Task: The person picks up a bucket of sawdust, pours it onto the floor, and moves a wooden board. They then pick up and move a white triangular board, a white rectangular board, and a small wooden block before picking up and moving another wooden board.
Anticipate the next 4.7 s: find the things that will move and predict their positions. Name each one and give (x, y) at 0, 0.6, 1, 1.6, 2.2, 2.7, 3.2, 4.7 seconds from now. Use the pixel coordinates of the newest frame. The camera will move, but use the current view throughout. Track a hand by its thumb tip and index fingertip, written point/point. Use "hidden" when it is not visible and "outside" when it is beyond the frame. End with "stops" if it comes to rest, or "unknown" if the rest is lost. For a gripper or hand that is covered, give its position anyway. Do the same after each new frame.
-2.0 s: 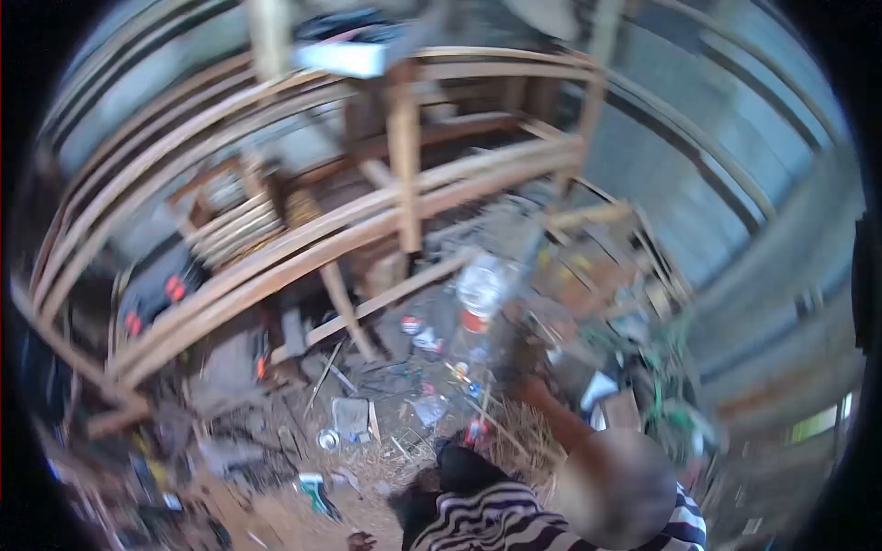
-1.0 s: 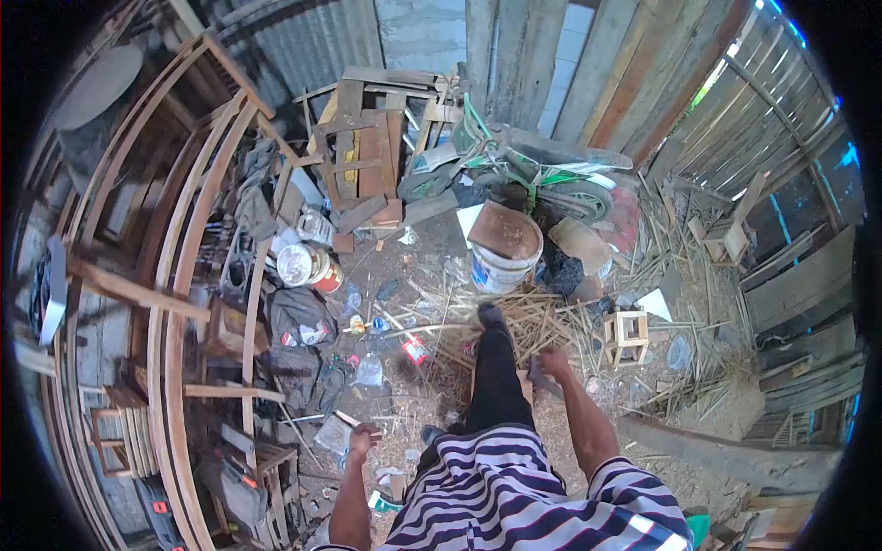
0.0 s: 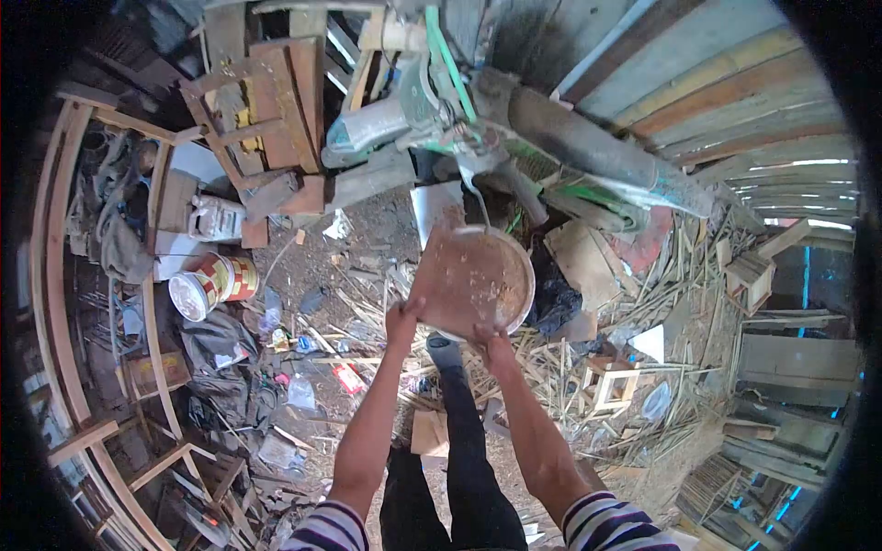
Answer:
dusty light brown wooden board: (466, 281) (319, 466) outside (132, 391) (171, 222) (233, 163) (257, 151) (265, 155)
white and blue bucket topped with sawdust: (489, 289) (489, 289) (489, 289) (489, 289) (489, 289) (489, 289) (489, 289) (424, 300)
left hand: (421, 302)/(413, 314) (315, 482)/(310, 469) (208, 529)/(205, 507) (108, 404)/(101, 384) (130, 235)/(133, 221) (201, 165)/(206, 152) (230, 160)/(228, 135) (364, 288)/(367, 287)
right hand: (483, 329)/(483, 322) (361, 495)/(366, 465) outside (154, 422)/(135, 390) (187, 205)/(188, 191) (250, 139)/(253, 133) (269, 154)/(278, 130) (439, 335)/(459, 341)

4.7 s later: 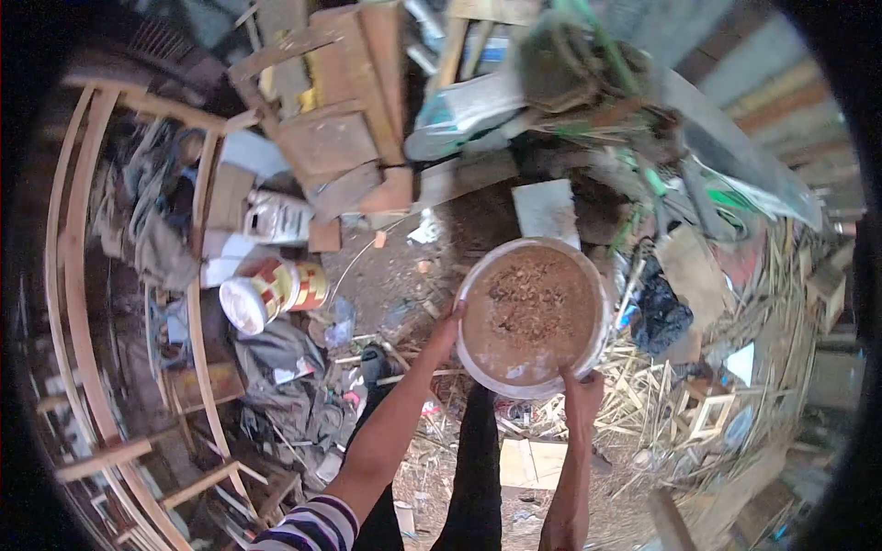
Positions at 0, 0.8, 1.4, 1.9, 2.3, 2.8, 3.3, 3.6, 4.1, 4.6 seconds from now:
white and blue bucket topped with sawdust: (532, 318) (347, 365) (309, 391) (323, 393) (312, 442) (331, 523) (306, 534) stops
left hand: (462, 304)/(463, 301) (312, 386)/(328, 387) (299, 431)/(306, 425) (318, 435)/(320, 428) (314, 477)/(329, 470) (344, 545)/(355, 540) outside/(327, 550) (314, 550)/(323, 548) (313, 548)/(320, 546) (317, 543)/(322, 544)
right hand: (563, 367)/(581, 371) (358, 385)/(385, 382) (328, 382)/(334, 372) (333, 382)/(346, 368) (304, 431)/(312, 416) (315, 516)/(322, 506) (296, 519)/(301, 513) (300, 509)/(302, 502) (297, 514)/(301, 506) (297, 517)/(281, 512)

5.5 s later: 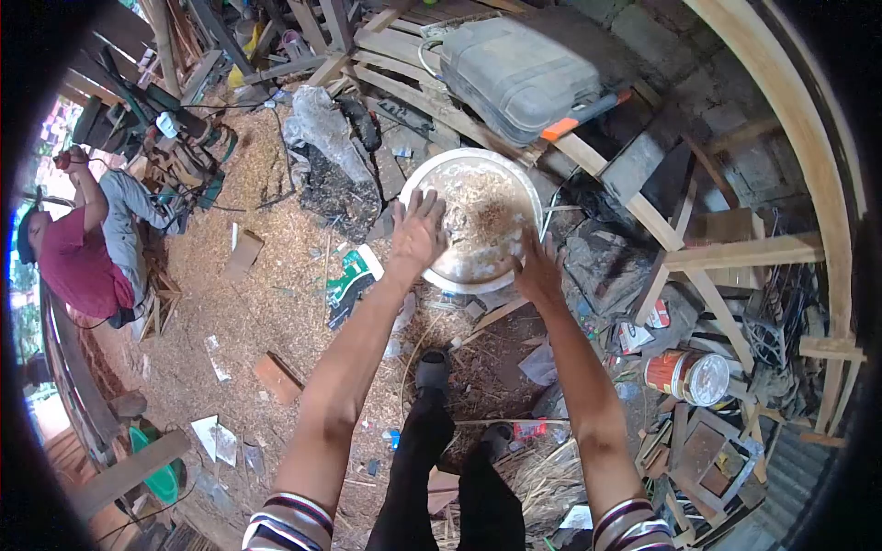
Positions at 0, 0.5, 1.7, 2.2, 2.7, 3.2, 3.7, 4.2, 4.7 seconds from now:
left hand: (443, 235)/(441, 203) (379, 497)/(368, 483) (530, 506)/(525, 497) outside outside outside outside outside outside
right hand: (514, 263)/(530, 233) (572, 517)/(594, 494) outside outside outside outside outside outside outside

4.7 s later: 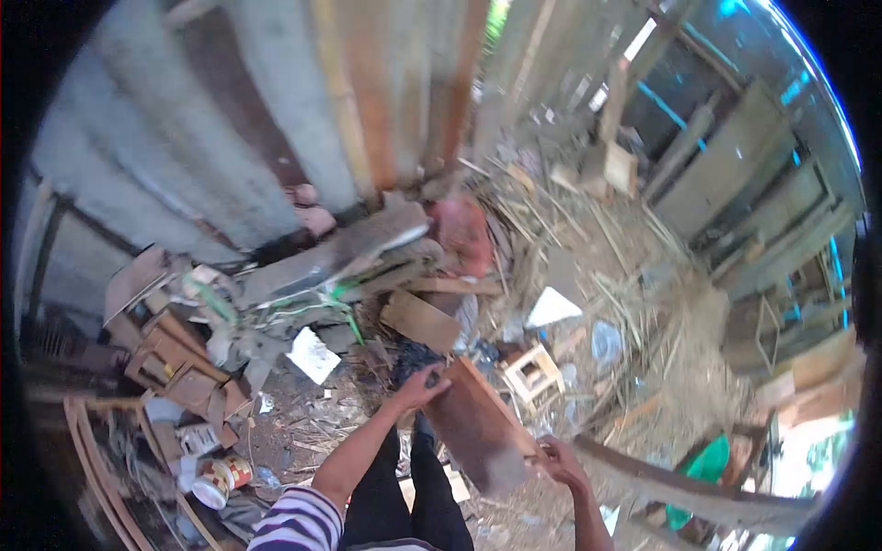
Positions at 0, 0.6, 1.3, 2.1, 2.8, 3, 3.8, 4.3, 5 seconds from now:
thick reddish-brown wooden board: (478, 427) (331, 485) (205, 536) (169, 467) (176, 417) (178, 405) (185, 391) (188, 390) (192, 394)
left hand: (446, 382)/(434, 367) (263, 477)/(274, 473) (201, 545)/(201, 536) (166, 477)/(159, 465) (155, 429)/(152, 421) (158, 415)/(156, 408) (177, 407)/(169, 393) (176, 396)/(169, 384) (193, 463)/(193, 462)
right hand: (530, 459)/(534, 442) (379, 461)/(374, 455) (174, 543)/(174, 534) (144, 470)/(142, 459) (175, 408)/(172, 401) (180, 392)/(176, 386) (182, 381)/(176, 367) (192, 387)/(188, 373) (283, 499)/(287, 500)

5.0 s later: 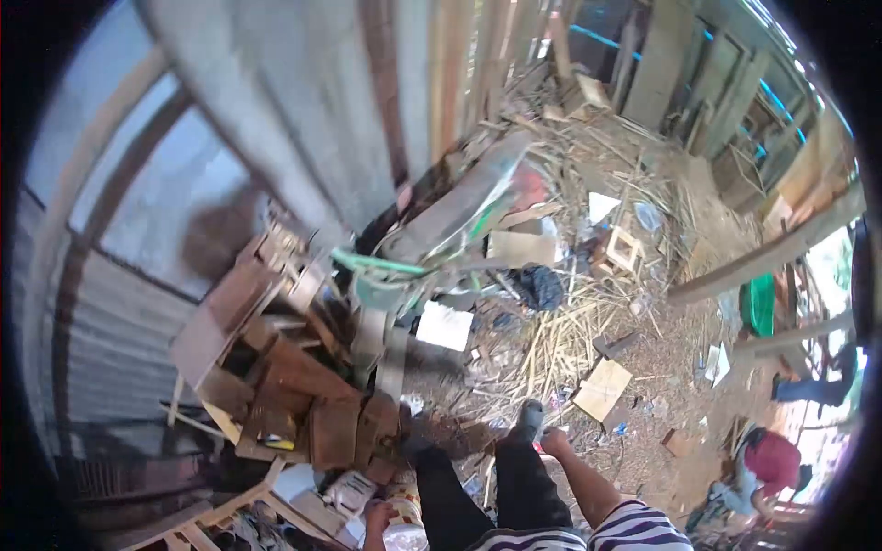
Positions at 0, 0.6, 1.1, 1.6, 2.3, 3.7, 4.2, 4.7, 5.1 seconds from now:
rectangular board with white and tan faces: (521, 249) (521, 249) (521, 249) (521, 249) (531, 251) (585, 155) (554, 293) (514, 446) (426, 445)
left hand: (394, 502)/(391, 502) (552, 384)/(545, 380) (551, 312)/(549, 316) (581, 235)/(578, 238) (540, 231)/(537, 226) (590, 145)/(569, 145) (606, 300)/(588, 300) (549, 513)/(532, 500) (444, 526)/(428, 503)
right hand: (541, 438)/(543, 438) (644, 434)/(642, 436) (679, 341)/(675, 344) (657, 237)/(656, 239) (561, 248)/(562, 247) (640, 153)/(629, 151) (640, 291)/(627, 279) (588, 370)/(560, 360) (507, 358)/(485, 366)

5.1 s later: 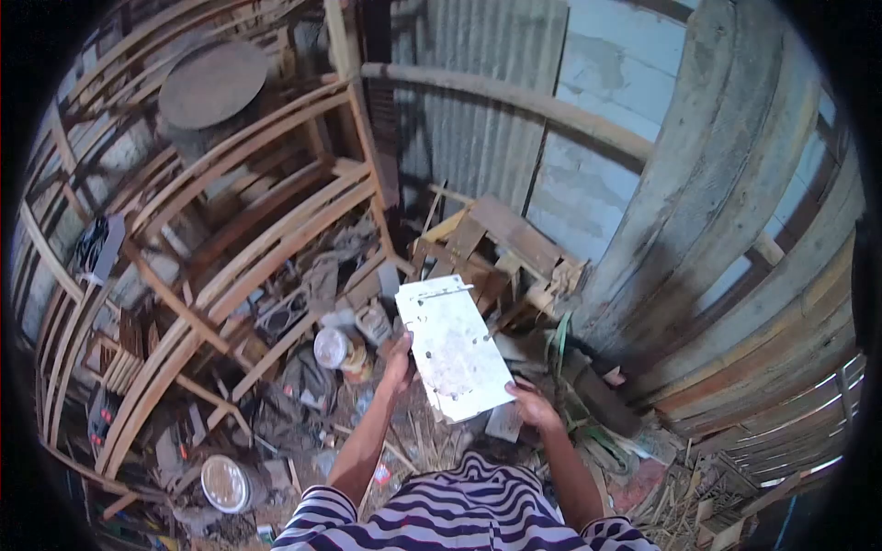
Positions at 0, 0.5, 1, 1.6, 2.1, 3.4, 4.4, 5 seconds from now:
rectangular board with white and tan faces: (455, 347) (514, 275) (514, 238) (505, 230) (516, 232) stops
left hand: (410, 338)/(423, 336) (483, 298)/(495, 305) (487, 238)/(489, 241) (465, 215)/(466, 212) (482, 215)/(485, 207) (435, 348)/(436, 351) (519, 472)/(513, 466) (596, 489)/(593, 490)
right hand: (511, 386)/(505, 380) (531, 311)/(528, 309) (530, 255)/(527, 259) (528, 254)/(529, 254) (527, 262)/(527, 262) (473, 409)/(477, 409) (418, 550)/outside outside

